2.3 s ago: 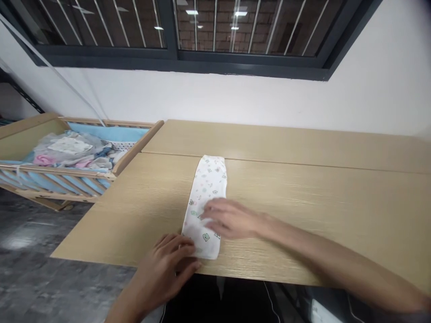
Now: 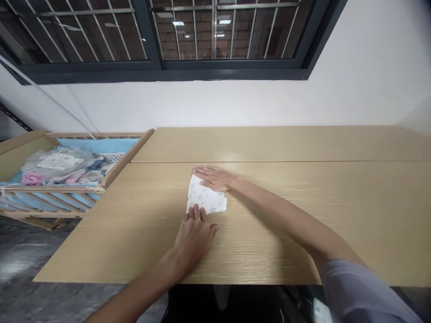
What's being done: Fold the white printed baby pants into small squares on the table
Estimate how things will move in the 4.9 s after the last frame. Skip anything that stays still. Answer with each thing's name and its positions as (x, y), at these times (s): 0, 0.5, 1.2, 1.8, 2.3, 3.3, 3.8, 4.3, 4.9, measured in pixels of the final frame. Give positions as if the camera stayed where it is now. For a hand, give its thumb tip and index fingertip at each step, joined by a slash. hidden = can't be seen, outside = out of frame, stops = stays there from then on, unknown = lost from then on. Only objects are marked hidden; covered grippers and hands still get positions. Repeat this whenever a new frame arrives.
white printed baby pants: (205, 194) (207, 192) (209, 185) (212, 184) (210, 184) (217, 181) (217, 191) (208, 189) (208, 189)
left hand: (213, 225)/(204, 211) (191, 213)/(197, 215) (196, 175)/(198, 177) (205, 177)/(200, 167) (214, 193)/(203, 174) (209, 184)/(206, 174) (210, 193)/(205, 184) (229, 221)/(234, 213) (228, 214)/(227, 202)
right hand: (201, 183)/(193, 174) (221, 215)/(215, 209) (224, 174)/(221, 177) (221, 174)/(220, 165) (214, 190)/(215, 173) (226, 171)/(229, 162) (216, 177)/(221, 169) (210, 208)/(194, 197) (214, 183)/(204, 174)

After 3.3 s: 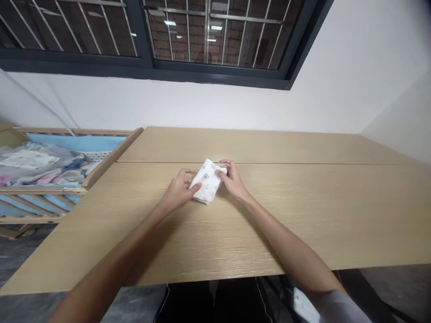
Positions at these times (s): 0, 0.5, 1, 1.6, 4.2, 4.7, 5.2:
white printed baby pants: (207, 181) (207, 192) (200, 189) (200, 189) outside (192, 247) (204, 204)
left hand: (200, 185)/(196, 175) (201, 194)/(196, 184) (219, 220)/(224, 213) (218, 214)/(216, 202) unknown
right hand: (216, 173)/(219, 163) (206, 178)/(211, 170) (201, 208)/(185, 197) (205, 184)/(195, 175) outside (231, 214)/(229, 196) (229, 161)/(226, 161)

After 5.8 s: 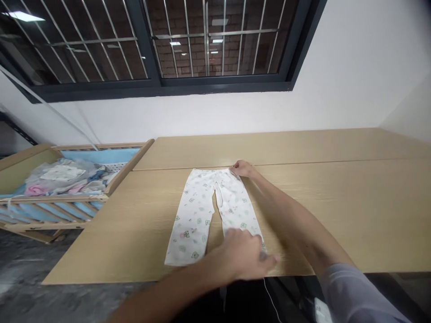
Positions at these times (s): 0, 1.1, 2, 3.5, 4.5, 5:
white printed baby pants: (212, 208) (192, 217) (193, 217) (201, 201) (202, 198) (200, 196)
left hand: (274, 249)/(253, 248) (165, 254)/(163, 268) (195, 286)/(195, 259) (190, 188)/(193, 189) (210, 228)/(202, 212) (188, 218)/(191, 213)

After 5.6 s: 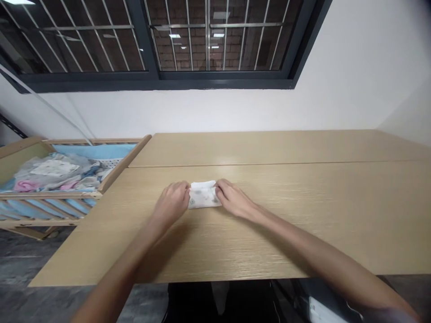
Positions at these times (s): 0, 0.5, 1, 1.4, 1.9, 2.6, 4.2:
white printed baby pants: (203, 195) (203, 187) (204, 189) (207, 190) (209, 183) (211, 202) (143, 320)
left hand: (187, 191)/(189, 193) (203, 184)/(197, 173) (209, 197)/(200, 179) (206, 206)/(202, 188) (198, 187)/(200, 183) (223, 227)/(215, 209) unknown
right hand: (217, 189)/(214, 193) (208, 185)/(204, 173) (209, 196)/(206, 181) (215, 201)/(212, 180) (219, 178)/(217, 167) (205, 196)/(196, 185) outside/(158, 318)

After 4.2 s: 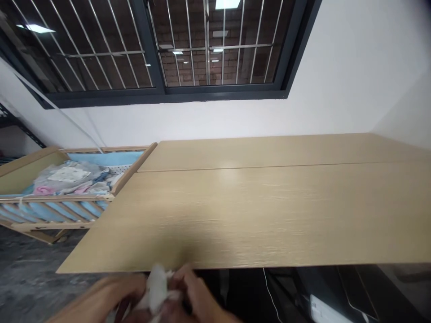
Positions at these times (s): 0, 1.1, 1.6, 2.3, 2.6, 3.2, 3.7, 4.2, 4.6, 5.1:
white printed baby pants: (157, 292) (141, 305) (119, 311) (215, 219) (212, 215) (214, 209) (214, 210) (198, 214) (197, 218) (196, 217)
right hand: (167, 311)/(168, 293) (166, 280)/(163, 269) outside/(130, 318) (247, 177)/(241, 173) (236, 168)/(234, 167) (232, 172)/(232, 171) (230, 171)/(232, 169) (201, 165)/(203, 161) (194, 174)/(193, 170) (179, 184)/(178, 177)

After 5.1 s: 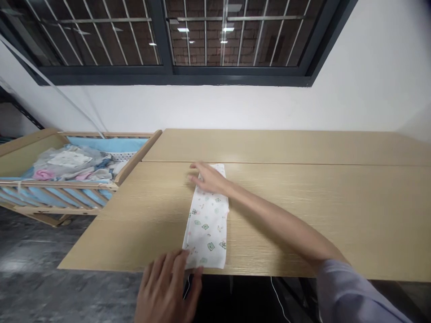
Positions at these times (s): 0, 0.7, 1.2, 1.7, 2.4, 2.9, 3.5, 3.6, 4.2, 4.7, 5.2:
white printed baby pants: (208, 216) (208, 216) (208, 216) (220, 216) (216, 192) (221, 186) (221, 186) (221, 186) (219, 183) stops
left hand: (194, 270)/(189, 256) (207, 283)/(206, 260) (195, 269)/(205, 262) (197, 264)/(213, 249) (209, 175)/(207, 172) (223, 224)/(213, 211) (209, 217)/(212, 210) (204, 214)/(209, 208) (202, 184)/(201, 187) (204, 175)/(201, 168) (219, 189)/(209, 173)
right hand: (190, 177)/(189, 169) (207, 184)/(200, 174) (218, 271)/(210, 253) (247, 263)/(232, 261) (221, 171)/(218, 167) (204, 206)/(193, 195) (214, 189)/(207, 177) (220, 200)/(215, 188) (228, 182)/(225, 185) (223, 171)/(222, 167) (222, 190)/(220, 175)

